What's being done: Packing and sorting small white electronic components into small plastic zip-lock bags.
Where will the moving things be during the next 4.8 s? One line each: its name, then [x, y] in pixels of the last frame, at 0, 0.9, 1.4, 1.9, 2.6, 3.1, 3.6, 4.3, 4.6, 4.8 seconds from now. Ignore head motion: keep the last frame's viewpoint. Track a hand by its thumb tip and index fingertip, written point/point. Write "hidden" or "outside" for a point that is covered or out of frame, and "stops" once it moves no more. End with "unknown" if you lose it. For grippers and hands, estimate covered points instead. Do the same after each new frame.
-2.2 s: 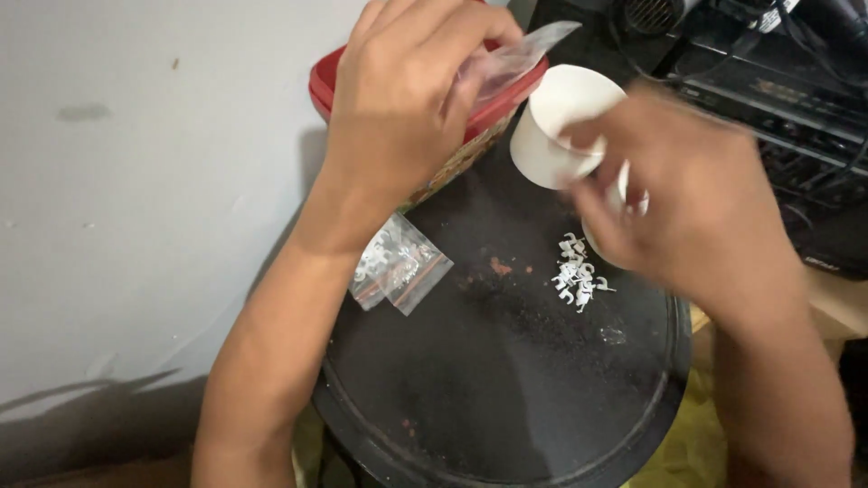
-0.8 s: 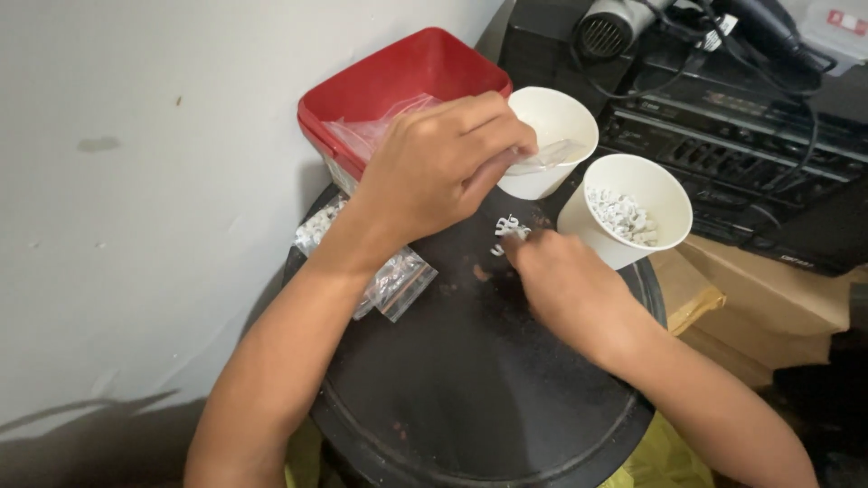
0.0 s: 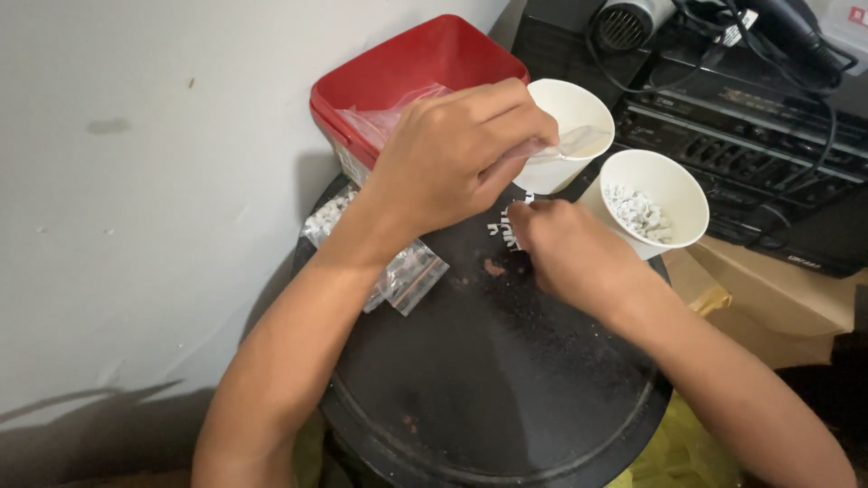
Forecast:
clear zip-lock bag with orange seal: [560, 142] [517, 69] [541, 141] [540, 151] [533, 144] [527, 144] [534, 140] [512, 108] [508, 107] [504, 102]
left hand: [522, 133]/[539, 142] [455, 54]/[445, 38] [572, 186]/[583, 79] [579, 191]/[592, 103] [577, 163]/[574, 76] [571, 165]/[573, 76] [570, 163]/[574, 80] [541, 127]/[547, 54] [536, 127]/[539, 53] [525, 119]/[536, 55]
right hand: [550, 250]/[535, 242] [534, 82]/[555, 50] [564, 107]/[575, 115] [569, 123]/[577, 169] [602, 112]/[619, 153] [603, 227]/[617, 192] [589, 219]/[615, 188] [543, 168]/[541, 152] [543, 167]/[525, 151] [536, 161]/[528, 154]

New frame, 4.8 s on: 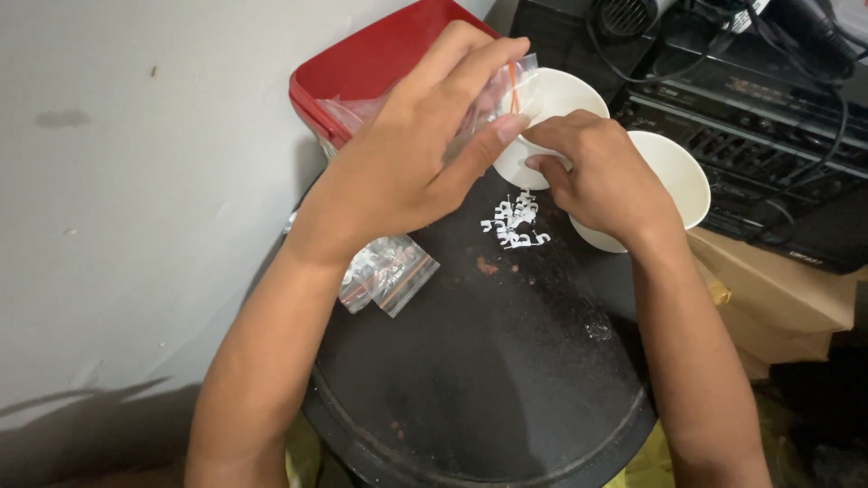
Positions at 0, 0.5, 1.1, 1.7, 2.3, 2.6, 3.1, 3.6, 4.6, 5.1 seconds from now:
clear zip-lock bag with orange seal: [495, 98] [496, 97] [503, 111] [515, 135] [530, 121] [541, 113] [537, 102] [527, 94] [535, 182] [546, 160]
left hand: [517, 117]/[530, 46] [506, 115]/[516, 58] [518, 129]/[522, 66] [521, 154]/[528, 78] [519, 139]/[521, 81] [554, 137]/[569, 47] [534, 134]/[560, 43] [527, 123]/[551, 36] [546, 140]/[591, 78] [562, 184]/[587, 102]
right hand: [533, 157]/[524, 149] [523, 155]/[514, 144] [520, 161]/[521, 151] [540, 162]/[556, 159] [545, 167]/[538, 143] [545, 158]/[564, 163] [530, 161]/[530, 144] [610, 217]/[618, 189] [562, 161]/[560, 149] [578, 129]/[595, 129]

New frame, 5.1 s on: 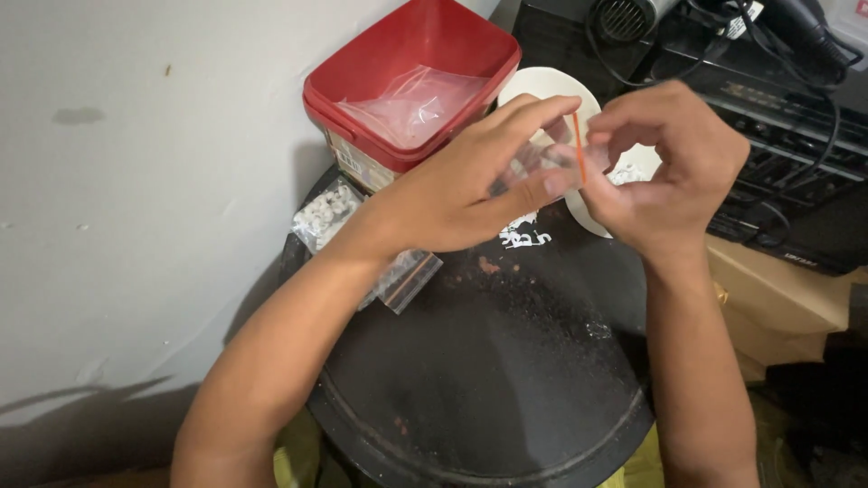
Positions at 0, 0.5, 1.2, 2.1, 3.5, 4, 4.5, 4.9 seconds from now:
clear zip-lock bag with orange seal: [549, 156] [552, 151] [557, 148] [552, 143] [549, 149] [548, 146] [532, 151] [526, 124]
left hand: [566, 177]/[589, 101] [559, 149]/[577, 89] [570, 155]/[597, 99] [576, 157]/[602, 127] [572, 166]/[583, 117] [567, 164]/[578, 106] [556, 178]/[567, 110] [545, 145]/[548, 87]
right hand: [580, 127]/[596, 127] [567, 129]/[580, 152] [561, 165]/[573, 160] [578, 173]/[577, 164] [589, 131]/[589, 165] [586, 124]/[548, 140] [568, 148]/[539, 139] [570, 186]/[560, 174]

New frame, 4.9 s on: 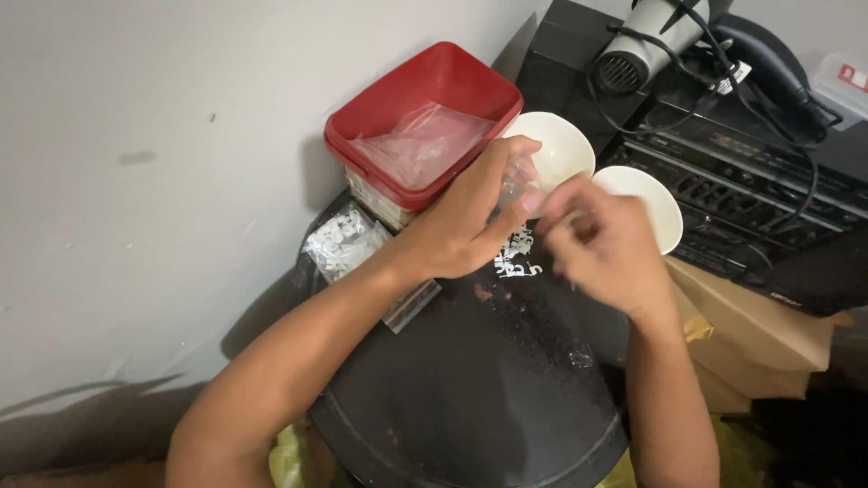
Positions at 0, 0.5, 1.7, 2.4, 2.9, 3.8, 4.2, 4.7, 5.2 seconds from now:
clear zip-lock bag with orange seal: [518, 182] [525, 190] [527, 184] [534, 195] [541, 222] [556, 348] [566, 337] [577, 227] [553, 204]
left hand: [533, 203]/[540, 150] [541, 214]/[549, 156] [539, 203]/[546, 151] [542, 221]/[550, 164] [546, 226]/[558, 171] [555, 410]/[579, 304] [545, 350]/[584, 303] [548, 239]/[588, 199] [538, 216]/[561, 169]
right hand: [557, 233]/[548, 222] [520, 259]/[520, 254] [567, 185]/[574, 169] [573, 179]/[586, 166] [611, 198]/[581, 231] [577, 185]/[557, 199] [566, 188]/[559, 187] [564, 193]/[588, 165] [570, 209]/[578, 218]

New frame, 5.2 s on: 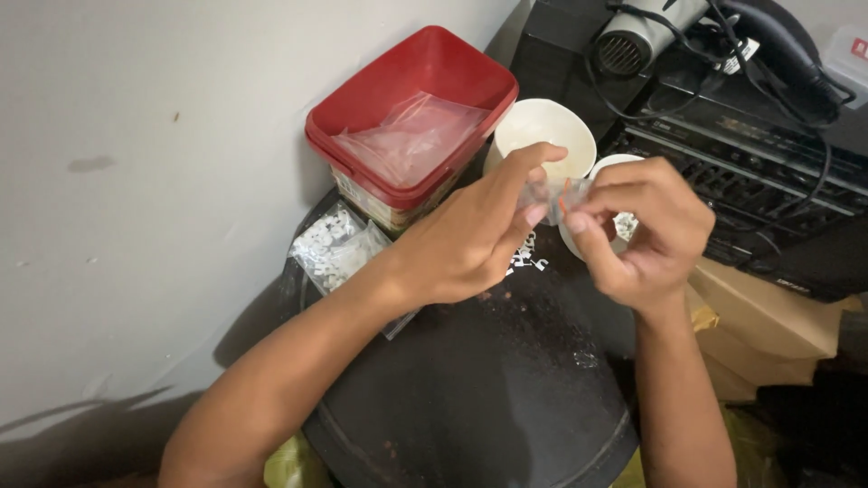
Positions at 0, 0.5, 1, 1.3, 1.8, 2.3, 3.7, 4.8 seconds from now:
clear zip-lock bag with orange seal: [553, 199] [542, 218] [533, 216] [525, 204] [521, 185] [525, 193] [539, 202] [542, 202]
small white clip: hidden hidden hidden hidden hidden [538, 259] [582, 177] [579, 181]
left hand: [537, 213]/[560, 160] [564, 239]/[568, 165] [566, 239]/[573, 205] [558, 211]/[556, 199] [539, 212]/[546, 131] [544, 218]/[551, 139] [547, 231]/[554, 158] [546, 230]/[558, 158]
right hand: [572, 204]/[581, 214] [601, 219]/[602, 244] [617, 219]/[607, 226] [550, 204]/[579, 238] [547, 241]/[544, 250] [552, 271]/[547, 255] [601, 175]/[594, 171] [602, 179]/[601, 187]

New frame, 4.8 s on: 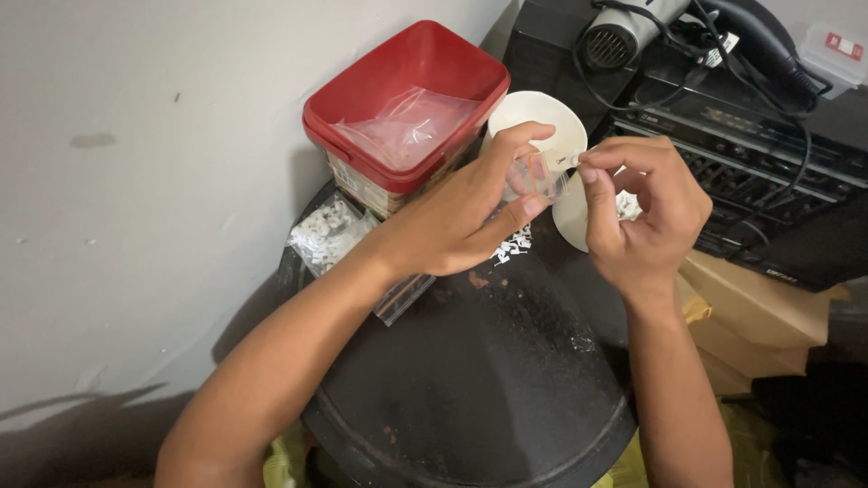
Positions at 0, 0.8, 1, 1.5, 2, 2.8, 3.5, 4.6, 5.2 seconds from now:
clear zip-lock bag with orange seal: [537, 178] [537, 176] [527, 168] [517, 168] [522, 170] [513, 170] [530, 183] [534, 199] [537, 191]
left hand: [542, 202]/[552, 137] [538, 199]/[549, 132] [529, 182]/[539, 132] [526, 183]/[533, 127] [528, 187]/[535, 130] [524, 177]/[529, 126] [532, 197]/[540, 143] [543, 214]/[556, 159] [540, 206]/[557, 147]
right hand: [595, 157]/[594, 164] [590, 169]/[583, 172] [578, 176]/[586, 178] [499, 271]/[493, 253] [508, 272]/[493, 250] [546, 210]/[528, 212] [570, 170]/[576, 165] [578, 170]/[570, 181] [583, 175]/[576, 178]

